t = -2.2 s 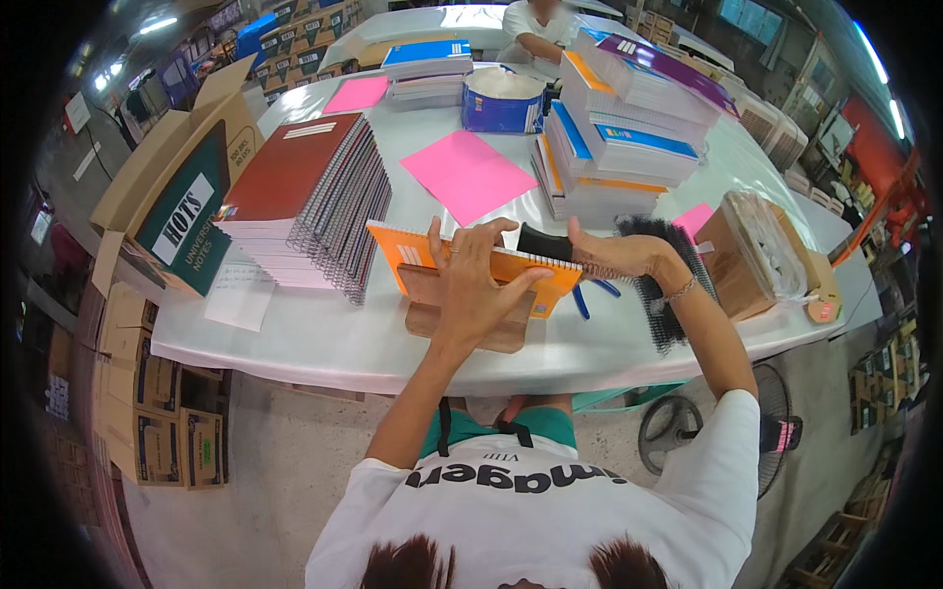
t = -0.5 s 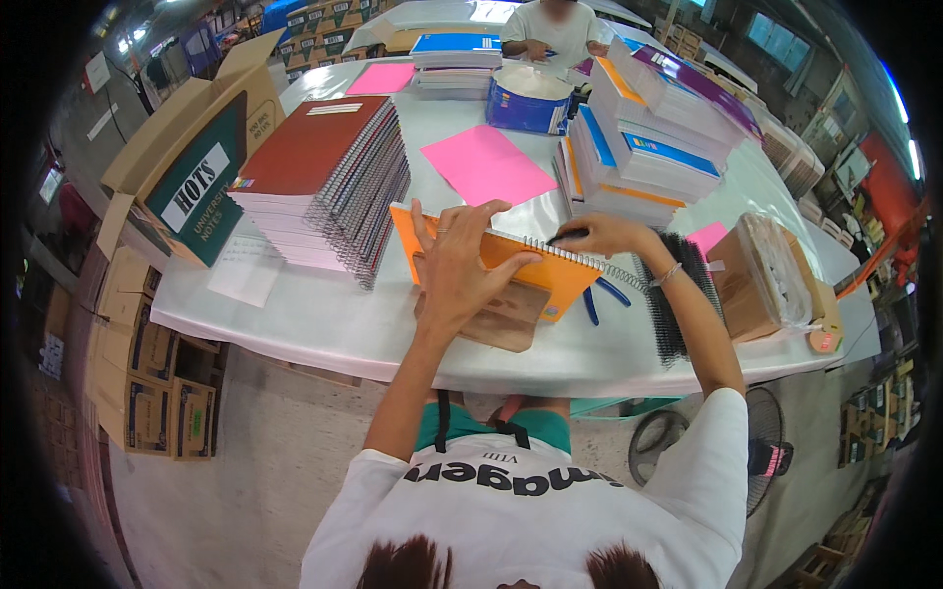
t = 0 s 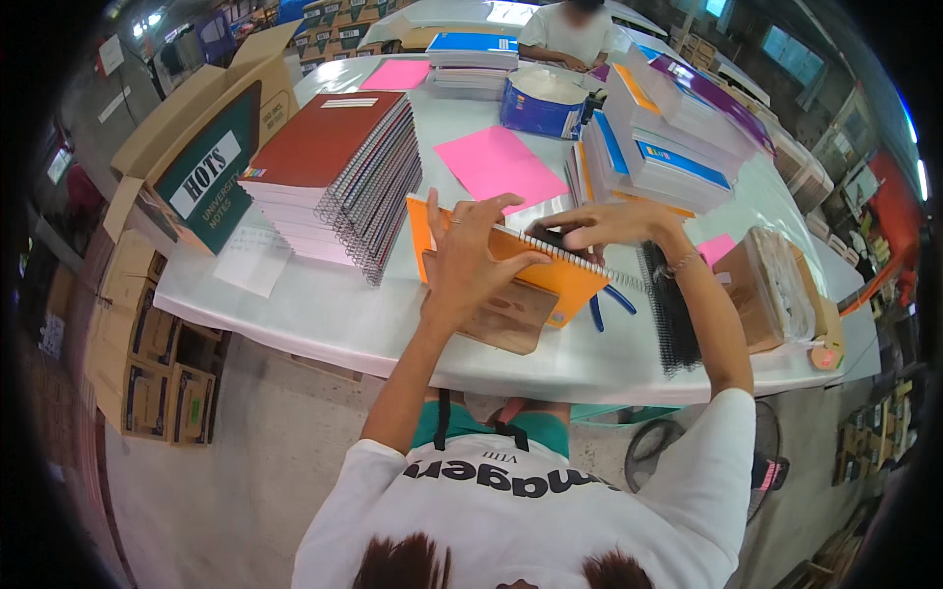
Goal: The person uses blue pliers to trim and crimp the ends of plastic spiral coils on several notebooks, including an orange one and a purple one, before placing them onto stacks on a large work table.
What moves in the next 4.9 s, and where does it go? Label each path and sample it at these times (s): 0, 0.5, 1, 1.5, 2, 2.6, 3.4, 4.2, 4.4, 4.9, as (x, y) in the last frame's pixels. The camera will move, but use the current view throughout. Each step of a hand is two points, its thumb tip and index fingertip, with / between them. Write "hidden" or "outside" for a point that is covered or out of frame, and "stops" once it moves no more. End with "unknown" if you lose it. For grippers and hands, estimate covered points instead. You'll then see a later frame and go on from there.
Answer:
black rubber pad: (551, 236) (566, 241) (556, 210) (537, 212) (553, 216) hidden hidden (493, 204) (453, 191) (543, 214)
black spiral coil: (575, 259) (576, 264) (577, 254) (565, 249) (564, 228) (541, 230) (531, 232) (535, 229) (523, 230) (527, 233)
left hand: (548, 258)/(526, 202) (549, 263)/(522, 197) (540, 256)/(513, 194) (492, 230)/(448, 190) (494, 226)/(457, 189) (457, 212)/(436, 176) (444, 212)/(434, 179) (444, 208)/(429, 171) (442, 209)/(430, 173) (455, 251)/(447, 235)
right hand: (581, 230)/(556, 228) (557, 232)/(539, 235) (552, 216)/(536, 225) (545, 202)/(514, 201) (520, 210)/(510, 208) (504, 204)/(497, 200) (496, 187)/(505, 217) (468, 191)/(481, 210) (466, 160)/(463, 200) (596, 271)/(610, 240)

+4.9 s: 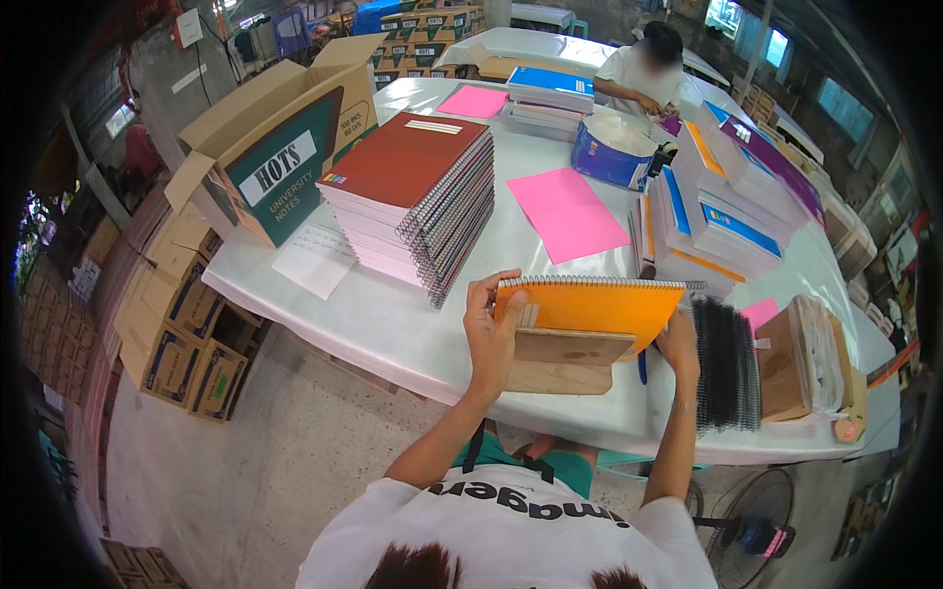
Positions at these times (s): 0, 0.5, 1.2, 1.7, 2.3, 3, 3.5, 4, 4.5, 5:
orange notebook: (588, 314) (595, 318) (599, 324) (600, 323) (593, 320) (426, 81) (400, 150) (411, 152) stops
purple notebook: (774, 165) (774, 165) (774, 165) (774, 165) (774, 165) (774, 165) (774, 165) (774, 165) (771, 170) (809, 164)
black rubber pad: (614, 270) (662, 295) stops
blue pliers: (644, 364) (707, 374) (536, 329) (526, 328) (680, 365) hidden hidden (665, 371) stops
black spiral coil: (595, 281) (605, 292) (600, 297) (604, 299) (606, 295) (515, 213) (450, 162) stops
left hand: (525, 289)/(519, 272) (530, 286)/(525, 281) (526, 300)/(539, 284) (523, 307)/(541, 285) (532, 307)/(539, 282) (316, 80)/(322, 76) (334, 161)/(333, 163) (336, 160)/(339, 160) (322, 163)/(320, 161) (322, 153)/(323, 139)
right hand: (648, 323)/(666, 295) (686, 388)/(709, 378) (517, 375)/(550, 317) (512, 381)/(539, 324) (670, 381)/(697, 356) (511, 117)/(525, 85) (544, 134)/(547, 115) (810, 158)/(815, 159) (812, 198)/(819, 220) (851, 197)/(860, 192)

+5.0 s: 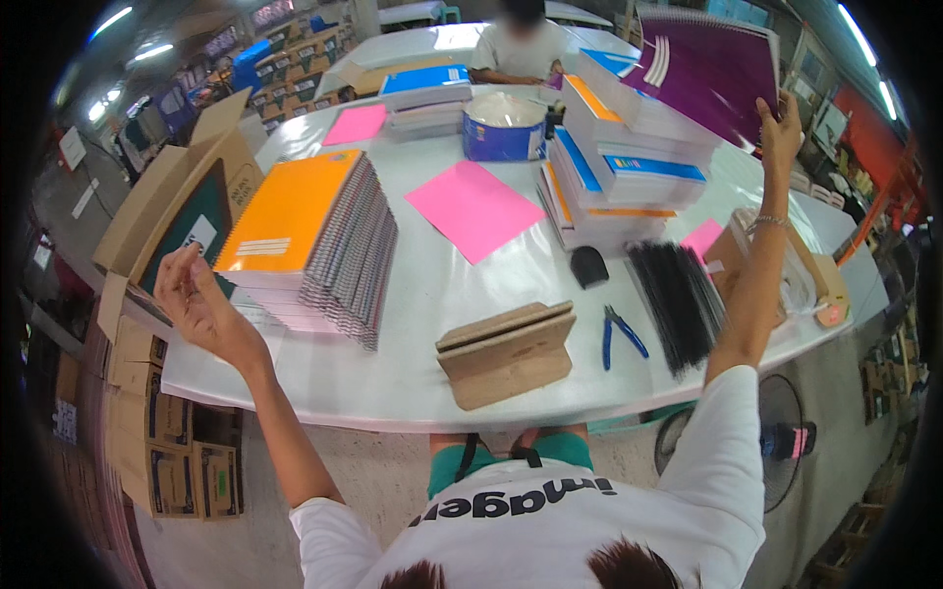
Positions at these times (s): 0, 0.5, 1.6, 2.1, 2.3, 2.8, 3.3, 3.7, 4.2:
purple notebook: (707, 81) (681, 247) (493, 317) (499, 316) (505, 308) (505, 308) (507, 307) (502, 306) (489, 341)
black spiral coil: hidden hidden hidden hidden hidden hidden (668, 253) (634, 308) (609, 370)
left hand: (202, 259)/(198, 245) (383, 346)/(385, 346) (440, 337)/(411, 298) (382, 262)/(403, 254) (390, 264)/(390, 247) (611, 329)/(582, 288) (592, 316)/(578, 304) (594, 323)/(582, 313) (572, 389)/(571, 371)
right hand: (763, 98)/(772, 89) (702, 270)/(712, 250) (676, 284)/(679, 261) (681, 265)/(683, 255) (692, 262)/(694, 248) (663, 259)/(657, 250) (664, 251)/(651, 253) (617, 314)/(609, 302) (602, 386)/(593, 370)

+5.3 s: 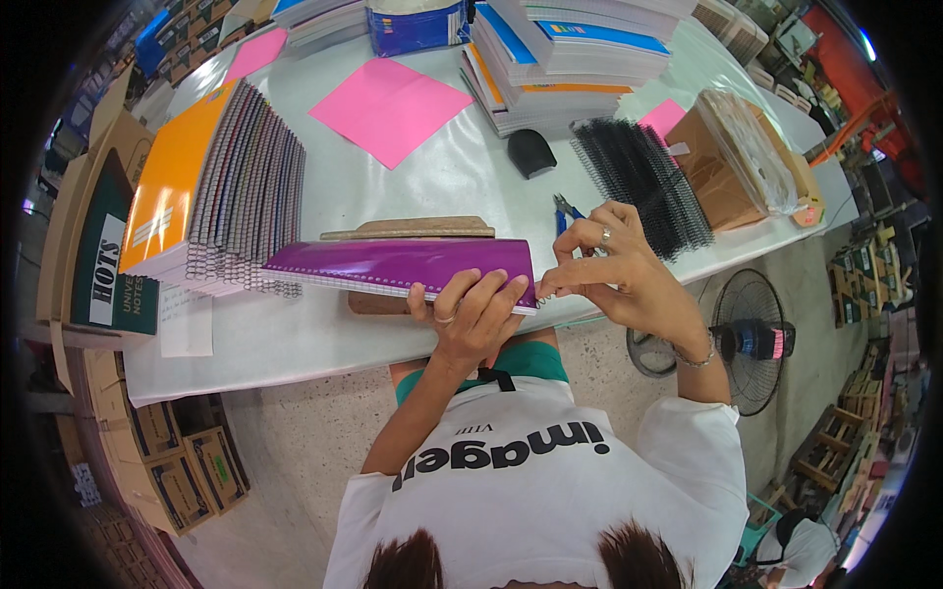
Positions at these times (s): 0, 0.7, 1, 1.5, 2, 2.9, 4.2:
purple notebook: (402, 269) (396, 229) (394, 228) (380, 233) (366, 237) (366, 253) (391, 243)
black rubber pad: (530, 153) (530, 153) (530, 153) (530, 153) (527, 162) (557, 175) (509, 193)
wooden stand: (410, 244) (410, 244) (410, 244) (410, 244) (388, 280) stops
black spiral coil: (557, 296) (568, 206) (564, 200) (558, 227) (602, 266) (607, 223) (582, 231)
left hand: (522, 297)/(519, 279) (547, 217)/(527, 184) (538, 211)/(532, 174) (543, 246)/(543, 214) (538, 253)/(536, 235) (546, 243)/(536, 226) (514, 236)/(460, 201)
right hand: (568, 291)/(550, 292) (568, 211)/(561, 200) (563, 199)/(567, 192) (554, 217)/(556, 218) (531, 189)/(509, 154) (552, 199)/(550, 164) (553, 204)/(501, 184)

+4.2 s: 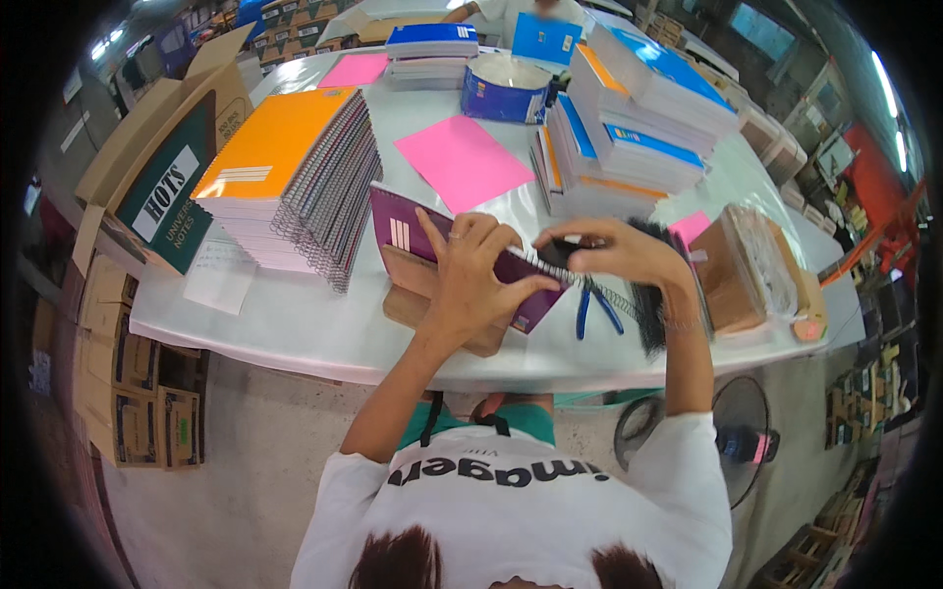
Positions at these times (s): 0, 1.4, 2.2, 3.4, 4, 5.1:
black rubber pad: (560, 250) hidden hidden (548, 228) (519, 214) (500, 193)
black spiral coil: (607, 294) (598, 284) (554, 277) (561, 270) (566, 270) (546, 246)
left hand: (551, 290)/(516, 251) (543, 276)/(499, 182) (457, 250)/(418, 224) (484, 260)/(434, 224) (480, 252)/(437, 220) (434, 223)/(399, 186)
right hand: (590, 267)/(553, 245) (523, 226)/(509, 234) (585, 247)/(614, 213) (586, 203)/(501, 205) (511, 194)/(489, 204) (482, 185)/(472, 197)

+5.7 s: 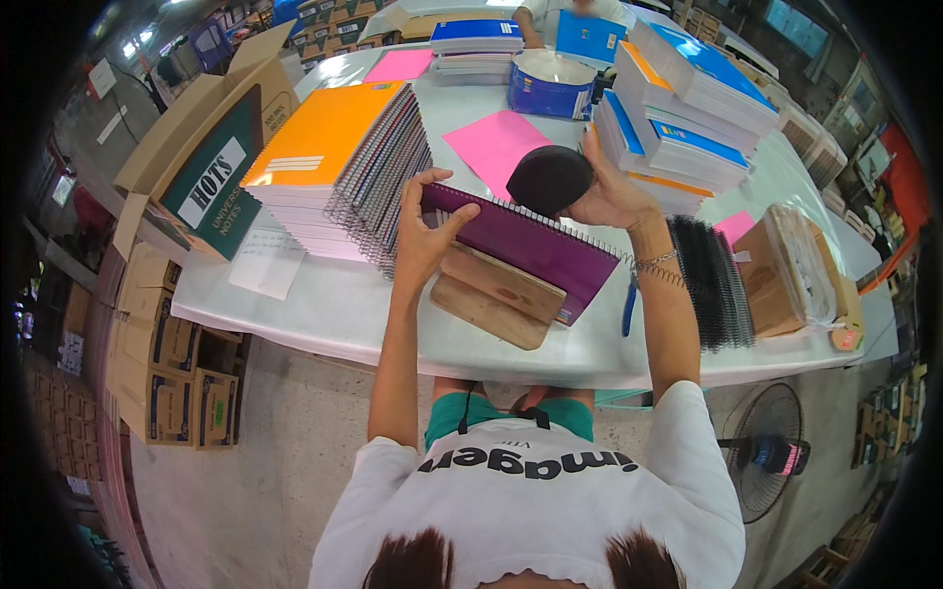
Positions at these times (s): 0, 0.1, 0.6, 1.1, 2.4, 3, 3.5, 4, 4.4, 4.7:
black rubber pad: (550, 178) (527, 209) (499, 199) (491, 206) (476, 168) (505, 205) (495, 174) (499, 179) (502, 183) (504, 185)
black spiral coil: (575, 236) (579, 255) (568, 261) (546, 251) (540, 238) (541, 244) (538, 236) (538, 229) (539, 220) (542, 220)
left hand: (475, 212)/(447, 180) (475, 212)/(448, 180) (472, 211)/(439, 170) (450, 204)/(426, 165) (439, 205)/(432, 180) (441, 199)/(436, 177) (438, 197)/(425, 168) (445, 197)/(431, 165) (447, 199)/(436, 170) (449, 209)/(436, 183)
right hand: (540, 178)/(519, 186) (524, 197)/(510, 201) (496, 176)/(493, 191) (492, 181)/(485, 189) (471, 172)/(487, 141) (514, 228)/(496, 192) (491, 208)/(479, 171) (493, 220)/(475, 188) (496, 218)/(484, 178) (505, 208)/(498, 180)

